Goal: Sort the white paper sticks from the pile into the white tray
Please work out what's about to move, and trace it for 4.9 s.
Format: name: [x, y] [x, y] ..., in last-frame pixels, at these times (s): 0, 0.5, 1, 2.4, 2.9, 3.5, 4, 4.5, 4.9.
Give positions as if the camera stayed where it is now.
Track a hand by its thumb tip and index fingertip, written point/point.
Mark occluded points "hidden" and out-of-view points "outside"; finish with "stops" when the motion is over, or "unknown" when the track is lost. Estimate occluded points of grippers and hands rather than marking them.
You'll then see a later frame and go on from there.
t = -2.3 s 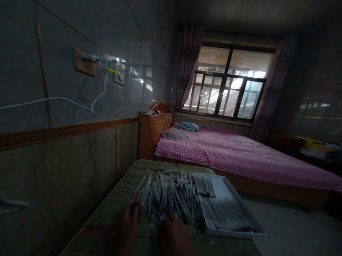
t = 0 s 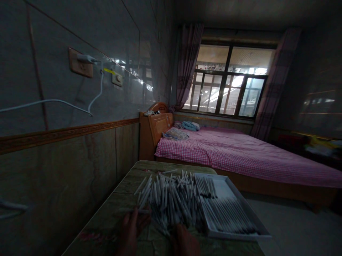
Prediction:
small bunch of white paper sticks: [135, 211] [136, 211] [138, 208] [151, 214] [155, 216] [157, 218] [158, 218] [157, 219] [159, 220]
left hand: [140, 205]/[139, 209] [137, 208]/[139, 209] [143, 206]/[142, 208] [155, 216]/[155, 213] [161, 217]/[158, 215] [164, 218]/[160, 218] [165, 219]/[160, 217] [166, 220]/[161, 219] [169, 222]/[162, 221]
right hand: [178, 237]/[173, 233] [178, 239]/[173, 235] [179, 238]/[174, 234] [178, 231]/[172, 230] [174, 227]/[173, 224] [175, 229]/[172, 228] [175, 229]/[172, 228] [175, 226]/[174, 228] [179, 226]/[175, 233]

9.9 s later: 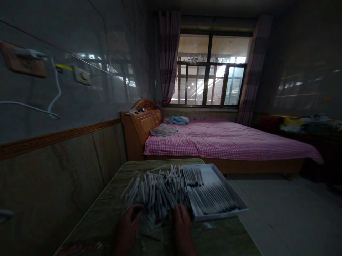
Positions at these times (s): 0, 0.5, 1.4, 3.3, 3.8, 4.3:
left hand: [141, 209]/[142, 209] [150, 219]/[158, 211] [125, 219]/[135, 203] unknown

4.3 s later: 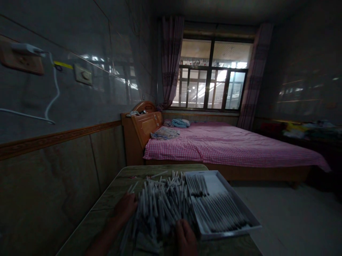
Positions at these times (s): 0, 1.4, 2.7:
white paper stick: hidden [152, 227] [144, 239]
left hand: [134, 202]/[136, 204] [133, 230]/[133, 221] [128, 226]/[128, 221]
right hand: [178, 221]/[173, 225] [168, 233]/[164, 240] [161, 248]/[155, 247]

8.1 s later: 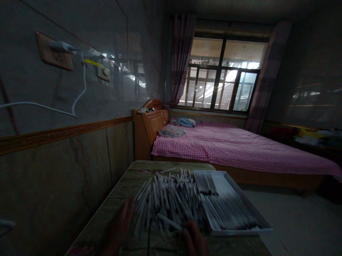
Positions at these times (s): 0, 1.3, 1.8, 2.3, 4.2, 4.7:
white paper stick: [169, 222] [156, 220] [115, 221] hidden hidden hidden
left hand: [132, 204]/[134, 198] [137, 226]/[142, 216] [113, 220]/[122, 221] [118, 223]/[124, 218] unknown
right hand: [186, 227]/[182, 231] [173, 229]/[171, 231] [186, 250]/[178, 238] [186, 243]/[180, 238] outside/[163, 235] [187, 234]/[182, 230]

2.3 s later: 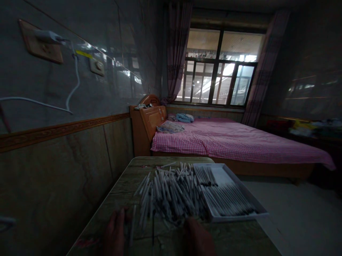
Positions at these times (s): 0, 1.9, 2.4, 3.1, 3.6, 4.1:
right hand: [188, 231]/[182, 227] [169, 247]/[166, 225] [189, 222]/[184, 220] [189, 225]/[180, 221] [189, 227]/[180, 224] [179, 222]/[178, 223]

